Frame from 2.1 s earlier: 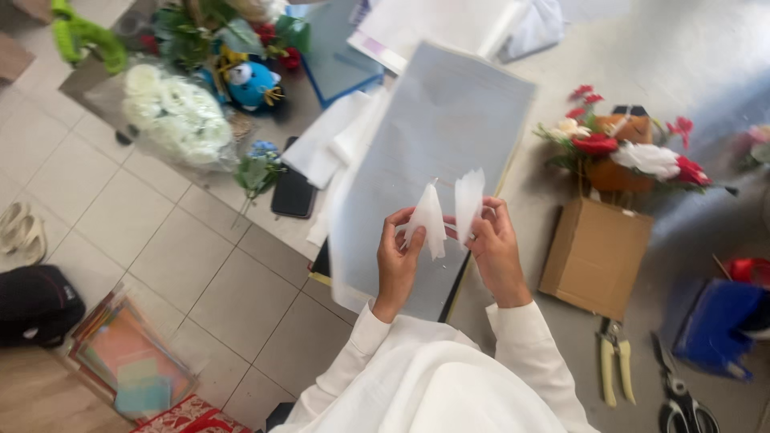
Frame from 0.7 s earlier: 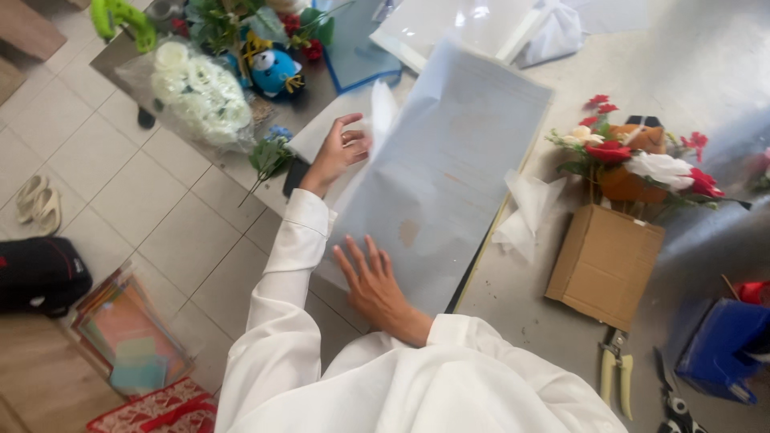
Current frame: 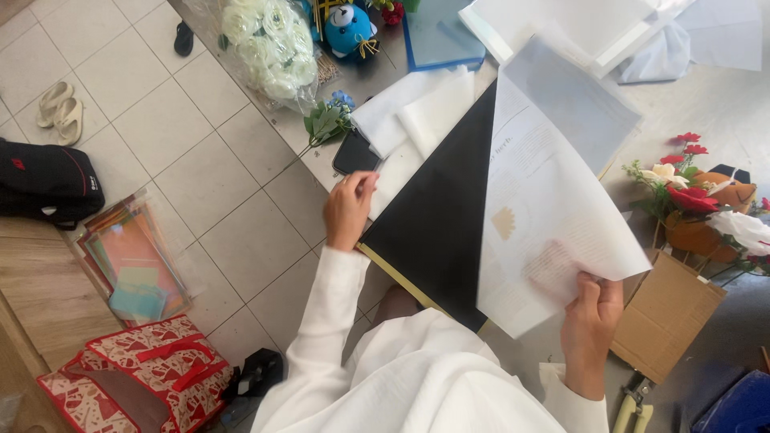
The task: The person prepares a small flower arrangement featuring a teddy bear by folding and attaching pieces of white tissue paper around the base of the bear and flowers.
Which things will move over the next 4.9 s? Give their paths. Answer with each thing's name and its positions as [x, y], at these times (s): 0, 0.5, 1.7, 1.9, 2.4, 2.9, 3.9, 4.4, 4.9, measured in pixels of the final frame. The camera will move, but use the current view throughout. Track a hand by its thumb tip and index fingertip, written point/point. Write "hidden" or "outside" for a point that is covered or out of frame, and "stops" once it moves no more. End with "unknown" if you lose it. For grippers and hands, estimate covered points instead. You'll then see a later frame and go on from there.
large translucent wrapping sheet: [556, 192] [542, 172] [506, 188] stops
long folded white tissue: [409, 108] [417, 105] [439, 111] stops
stack of white tissue squares: [436, 114] [429, 138] [530, 248] [542, 272] [561, 296] [574, 287] [646, 290] stops
white tissue piece: hidden hidden hidden hidden hidden hidden [668, 323] [561, 312] [553, 315]
left hand: [374, 179]/[374, 175] [446, 146]/[438, 144] [514, 305]/[524, 296] [516, 315]/[518, 298] [500, 263]/[494, 247] [497, 256]/[483, 228] [538, 313]/[547, 300] [504, 262]/[544, 266] [518, 285]/[545, 296]
right hand: [585, 276]/[588, 258] [492, 272]/[495, 272] [569, 272]/[582, 265] [546, 283]/[599, 290] [566, 338]/[603, 331] [508, 330]/[519, 323] [661, 354]/[651, 354] [500, 338]/[508, 316] [584, 347]/[565, 340]

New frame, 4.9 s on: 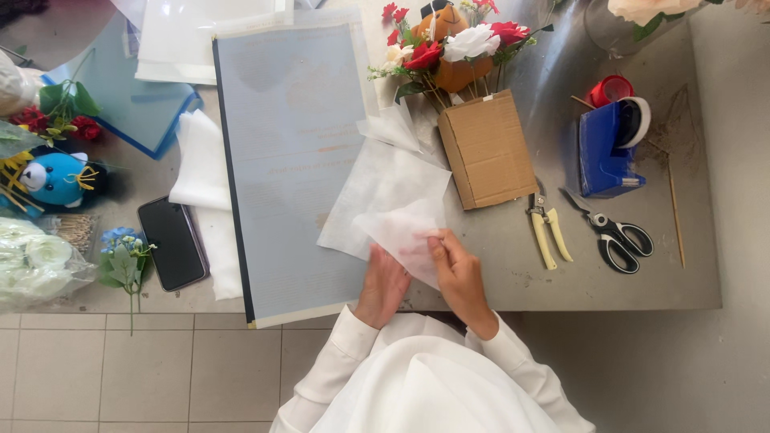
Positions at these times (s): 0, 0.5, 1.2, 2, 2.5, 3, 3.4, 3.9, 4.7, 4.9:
white tissue piece: [403, 235] [394, 223] [394, 198] [435, 182] [399, 180] [398, 188] [418, 195] [420, 205] [447, 234] [455, 235]
left hand: [363, 239]/[400, 219] [372, 230]/[386, 223] [342, 208]/[357, 190] [363, 218]/[370, 214] [372, 199]/[380, 192] [370, 214]/[370, 208] [448, 237]/[413, 185] [440, 208]/[434, 192] [458, 206]/[471, 234] [465, 210]/[470, 231]
right hand: [430, 241]/[421, 246] [419, 234]/[432, 197] [434, 218]/[427, 215] [483, 180]/[473, 172] [447, 202]/[437, 192] [406, 205]/[413, 194] [424, 218]/[429, 156] [438, 200]/[433, 179] [468, 207]/[481, 206] [507, 191]/[509, 194]

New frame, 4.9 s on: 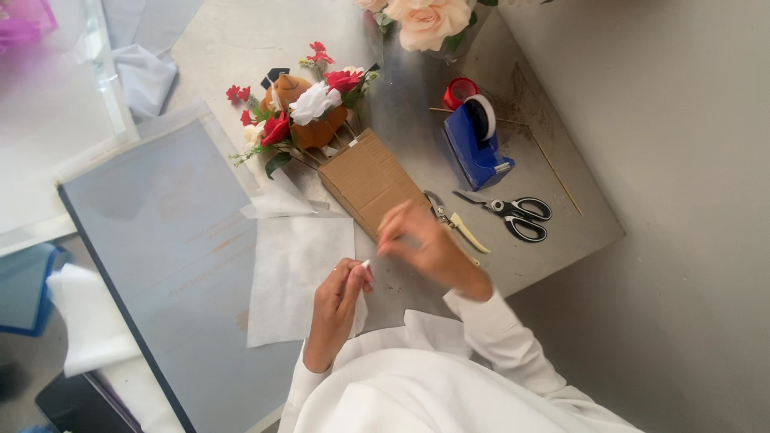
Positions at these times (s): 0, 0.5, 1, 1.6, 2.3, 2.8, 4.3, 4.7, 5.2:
white tissue piece: [360, 295] [306, 302] [309, 301] [325, 297] [313, 305] [307, 313] [316, 324] [324, 319] [324, 353]
strip of clear tape: hidden [498, 167] [507, 174] [330, 272] [303, 275] [306, 274] [308, 285] hidden hidden
left hand: [358, 268]/[373, 283] [278, 272]/[302, 274] [284, 265]/[290, 245] [311, 258]/[318, 253] [287, 267]/[296, 260] [298, 276]/[307, 269] [310, 290]/[305, 284] [321, 284]/[324, 277] [345, 297]/[354, 302]
right hand: [384, 239]/[388, 239] [503, 161]/[502, 160] [507, 177]/[508, 176] [337, 275]/[338, 269] [308, 273]/[317, 271] [302, 274]/[302, 267] [311, 285]/[309, 284] [326, 282]/[327, 279] [333, 304]/[335, 300]

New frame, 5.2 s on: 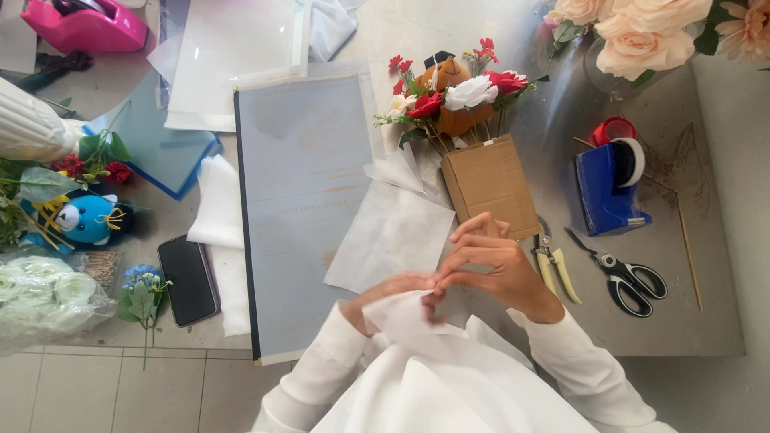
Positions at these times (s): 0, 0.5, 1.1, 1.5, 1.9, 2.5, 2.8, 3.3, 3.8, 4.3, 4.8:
white tissue piece: [407, 319] [418, 302] [430, 280] [386, 318] [409, 286] [411, 275] [417, 299] [420, 214] [416, 219] [429, 203] [420, 206]
left hand: [439, 280]/[446, 288] [432, 272]/[431, 263] [437, 278]/[430, 254] [428, 281]/[429, 290] [420, 258]/[416, 253] [422, 251]/[418, 224] [432, 255]/[440, 257] [457, 264]/[467, 245] [436, 225]/[433, 229] [459, 247]/[458, 232] [442, 232]/[435, 221]
right hand: [438, 279]/[440, 277] [433, 264]/[435, 261] [434, 260]/[435, 258] [426, 279]/[429, 274] [420, 251]/[425, 246] [421, 240]/[431, 240] [434, 249]/[436, 249] [465, 204]/[461, 225] [460, 233]/[461, 229] [468, 239]/[487, 232] [468, 217]/[520, 168]

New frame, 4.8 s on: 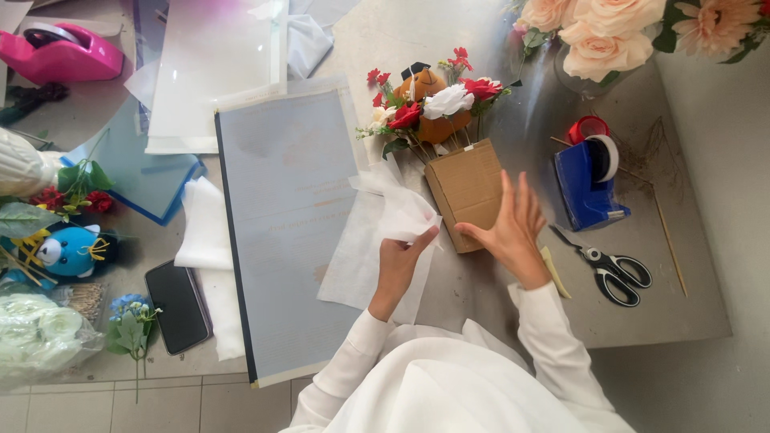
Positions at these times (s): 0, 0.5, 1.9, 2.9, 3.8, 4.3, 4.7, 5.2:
teddy bear flower arrangement in cardboard box: [458, 154] [459, 193] stops
stack of white tissue squares: [365, 259] [365, 259] [339, 241] [343, 280] [295, 266] stops
white tissue piece: [407, 214] [413, 193] [390, 196] stops
white tissue piece: hidden hidden hidden hidden [369, 230] [350, 255] [332, 305] [330, 300]
left hand: [430, 238]/[423, 228] [434, 212]/[424, 213] [335, 261]/[306, 240] [318, 264]/[315, 275] [374, 260]/[373, 236] [330, 295]/[341, 264] [301, 301]/[327, 266] [308, 296]/[338, 265]
right hand: [454, 222]/[501, 171] [454, 251]/[472, 216] [363, 249]/[366, 225] [351, 268]/[353, 264] [388, 233]/[388, 234] [368, 293]/[343, 262] [372, 326]/[337, 310] [377, 306]/[374, 308]

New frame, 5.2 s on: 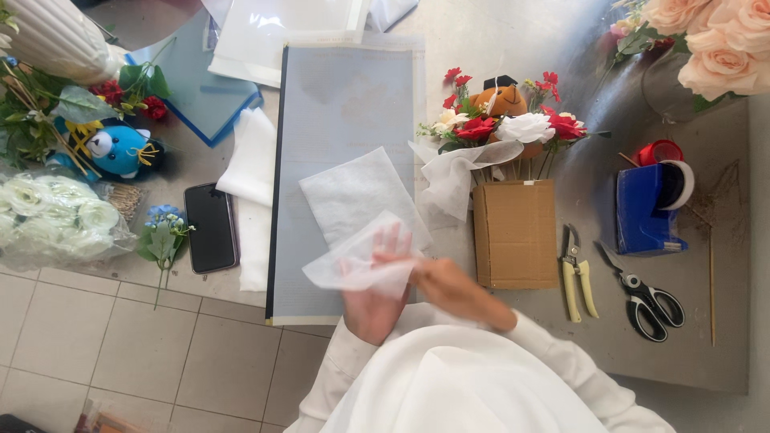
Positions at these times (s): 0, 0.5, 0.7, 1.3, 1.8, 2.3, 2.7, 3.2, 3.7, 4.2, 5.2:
white tissue piece: [365, 259] [405, 238] [416, 227] [437, 221] [423, 216] [429, 205] [462, 244] [473, 259] [482, 255] [480, 255] [432, 257]
left hand: [344, 249]/[379, 227] [400, 250]/[413, 225] [397, 230]/[419, 217] [372, 227]/[395, 209] [404, 224]/[398, 205] [384, 223]/[374, 204] [507, 286]/[479, 218] [491, 268]/[489, 290] [505, 239]/[520, 215] [496, 241]/[501, 245] [434, 230]/[437, 229]
right hand: [409, 276]/[404, 277] [441, 240]/[442, 262] [443, 228]/[445, 230] [476, 234]/[477, 233] [473, 251]/[472, 223] [438, 239]/[436, 240] [466, 269]/[475, 265] [499, 245]/[495, 245] [509, 243]/[506, 240] [511, 240]/[513, 237] [692, 239]/[684, 235]

